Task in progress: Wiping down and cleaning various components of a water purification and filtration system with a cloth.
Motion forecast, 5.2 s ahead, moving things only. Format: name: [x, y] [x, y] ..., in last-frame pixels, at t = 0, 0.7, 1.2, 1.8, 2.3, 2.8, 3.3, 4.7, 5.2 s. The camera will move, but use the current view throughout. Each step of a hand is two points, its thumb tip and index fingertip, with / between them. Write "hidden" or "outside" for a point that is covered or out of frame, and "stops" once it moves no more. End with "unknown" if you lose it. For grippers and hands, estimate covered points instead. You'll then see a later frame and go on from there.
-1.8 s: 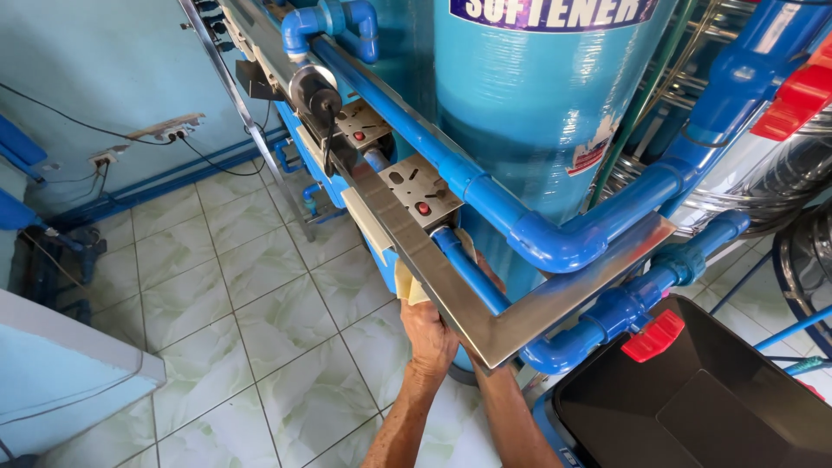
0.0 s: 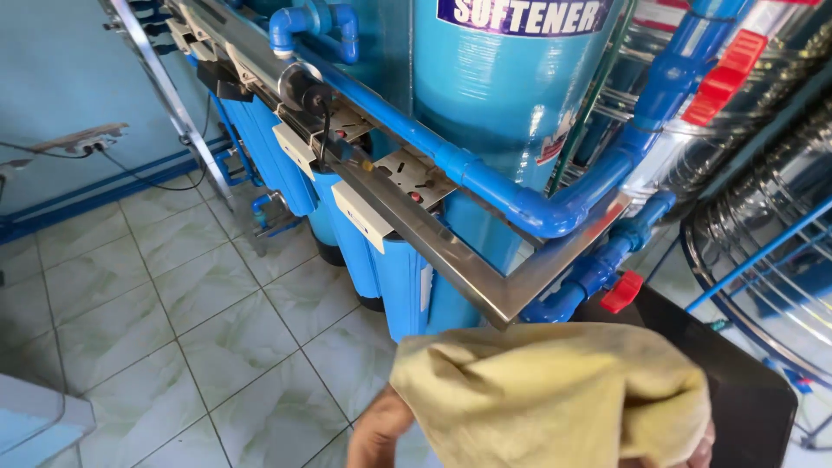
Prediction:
pale yellow cleaning cloth: [553, 393] [579, 332] [626, 290] [639, 340] [412, 333] [452, 303] [488, 261] [484, 247] [480, 235]
left hand: [436, 386]/[440, 358] [554, 386]/[563, 339] [629, 349]/[649, 334] outside/[589, 415] [409, 346]/[416, 331] [464, 303]/[472, 280] [492, 311]/[489, 287] [508, 311]/[503, 297] [507, 295]/[493, 293]

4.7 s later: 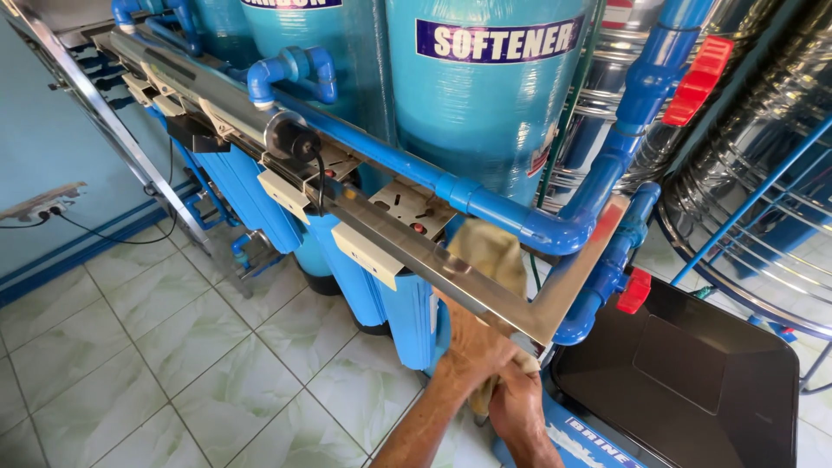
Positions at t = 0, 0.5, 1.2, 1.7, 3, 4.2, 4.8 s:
pale yellow cleaning cloth: [489, 260] [483, 250] [532, 268] [478, 236] [492, 256] [533, 262] [423, 385]
left hand: [523, 320]/[516, 307] [521, 305]/[508, 305] [519, 332]/[519, 321] [519, 294]/[502, 289] [520, 305]/[510, 281] [523, 311]/[538, 280] [360, 343]/[375, 341]
right hand: [498, 359]/[491, 342] [504, 352]/[501, 339] [493, 353]/[487, 331] [486, 338]/[474, 319] [493, 352]/[481, 334] [477, 356]/[462, 341] [438, 399]/[437, 375]

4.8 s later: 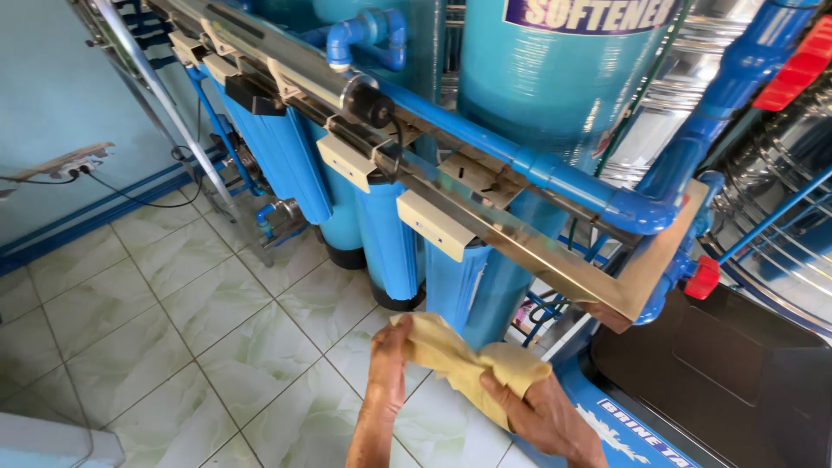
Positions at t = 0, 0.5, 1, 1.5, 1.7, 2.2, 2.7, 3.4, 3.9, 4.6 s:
pale yellow cleaning cloth: [468, 364] [446, 321] [458, 277] [460, 276] [449, 280] [452, 277] [448, 279] [448, 276] [443, 289] [438, 284]
left hand: [403, 320]/[417, 319] [400, 297]/[407, 310] [441, 290]/[446, 279] [433, 288]/[435, 271] [430, 292]/[435, 272] [433, 295]/[434, 276] [434, 297]/[435, 281] [442, 291]/[442, 277] [438, 306]/[439, 286] [427, 277]/[433, 271]
right hand: [488, 377]/[484, 355] [494, 343]/[490, 326] [498, 285]/[499, 278] [479, 279]/[478, 275] [465, 281]/[466, 276] [476, 279]/[477, 268] [472, 280]/[475, 268] [461, 296]/[470, 278] [460, 306]/[460, 290] [440, 307]/[442, 286]

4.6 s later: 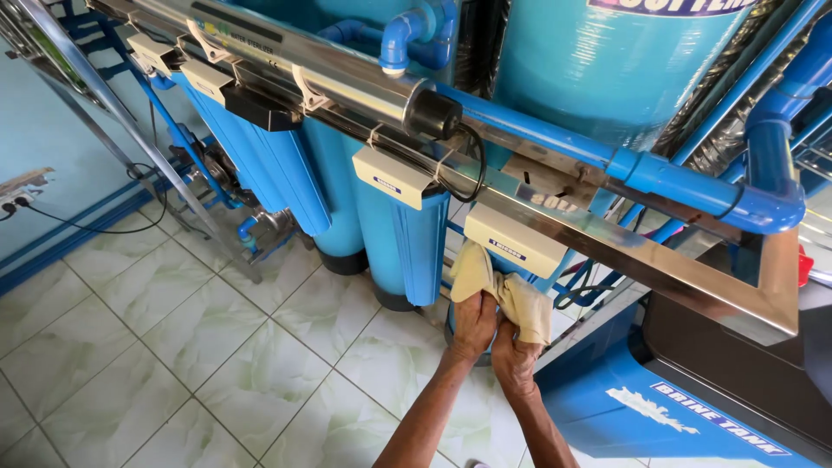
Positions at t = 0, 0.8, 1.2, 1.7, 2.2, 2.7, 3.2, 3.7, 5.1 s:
pale yellow cleaning cloth: [502, 291] [487, 289] [586, 267] [470, 229] [599, 199] [535, 178] [592, 194] [610, 197] [510, 216]
left hand: [488, 285]/[491, 277] [459, 273]/[462, 254] [519, 286]/[506, 250] [463, 275]/[462, 253] [602, 282]/[594, 253] [569, 260]/[560, 204] [605, 295]/[617, 235] [597, 298]/[599, 259] [508, 267]/[504, 245]
right hand: [509, 315]/[512, 294] [500, 323]/[501, 300] [595, 321]/[608, 283] [493, 240]/[485, 205] [646, 171]/[650, 155] [547, 152]/[549, 155] [589, 149]/[617, 156] [645, 191]/[653, 189] [523, 235]/[514, 209]

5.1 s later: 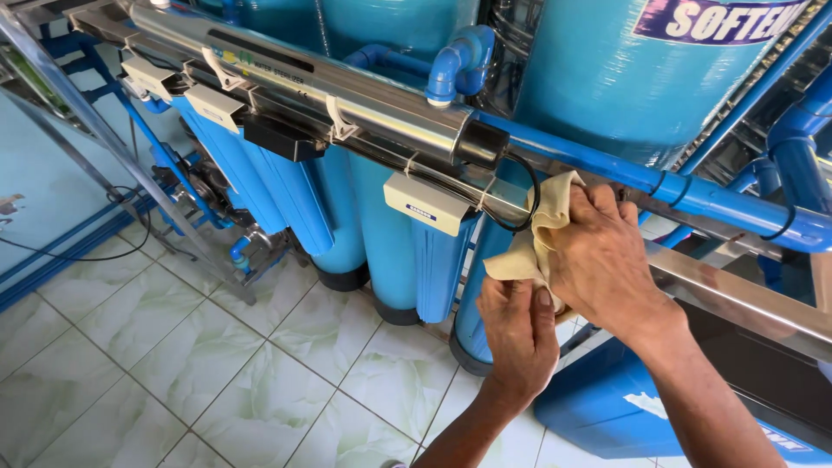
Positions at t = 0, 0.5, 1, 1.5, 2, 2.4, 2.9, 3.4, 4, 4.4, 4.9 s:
pale yellow cleaning cloth: [539, 241] [582, 259] [581, 262] [442, 234] [453, 220] [429, 247] [428, 225] [427, 278] [436, 277] [446, 251] [444, 253]
left hand: [544, 292]/[535, 269] [587, 290]/[575, 272] [559, 293]/[556, 267] [465, 259]/[467, 230] [465, 252]/[472, 231] [411, 237]/[405, 207] [434, 245]/[438, 224] [401, 237]/[413, 199] [392, 279]/[383, 257] [406, 256]/[394, 230] [407, 256]/[399, 230]
right hand: [556, 259]/[544, 234] [610, 304]/[586, 274] [611, 306]/[588, 272] [482, 334]/[479, 322] [470, 317]/[466, 298] [447, 304]/[443, 279] [454, 311]/[453, 282] [423, 309]/[419, 298] [447, 308]/[450, 285] [443, 266]/[442, 254] [454, 267]/[463, 247]

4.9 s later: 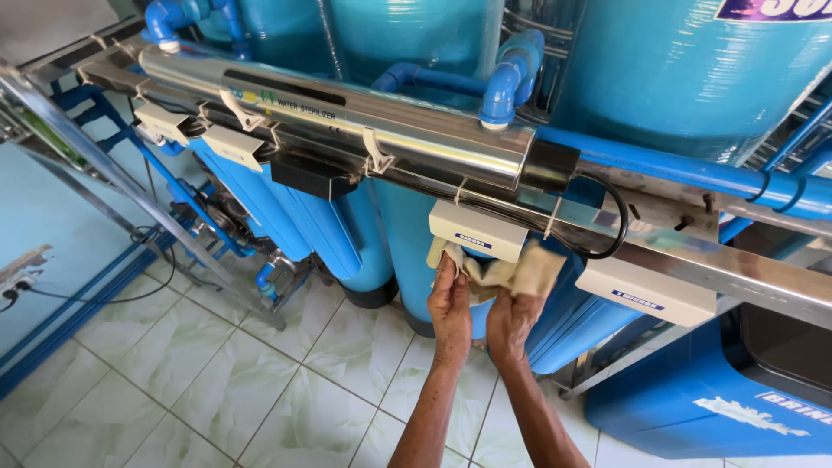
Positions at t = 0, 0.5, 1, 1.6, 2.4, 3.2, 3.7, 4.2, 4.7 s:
pale yellow cleaning cloth: [501, 270] [502, 271] [519, 273] [516, 266] [532, 287] [512, 316] [545, 310] [536, 275] [556, 299]
left hand: [462, 277]/[450, 250] [469, 281]/[455, 253] [483, 294]/[462, 261] [493, 302]/[476, 267] [497, 307]/[476, 286] [549, 322]/[535, 306] [575, 303]/[564, 293] [565, 267]/[554, 248] [550, 253]/[543, 258]
right hand: [511, 284]/[519, 262] [516, 288]/[527, 255] [531, 284]/[537, 247] [529, 279]/[533, 232] [527, 316]/[533, 281] [592, 355]/[571, 328] [593, 354]/[569, 330] [596, 351]/[569, 334] [591, 350]/[561, 331]

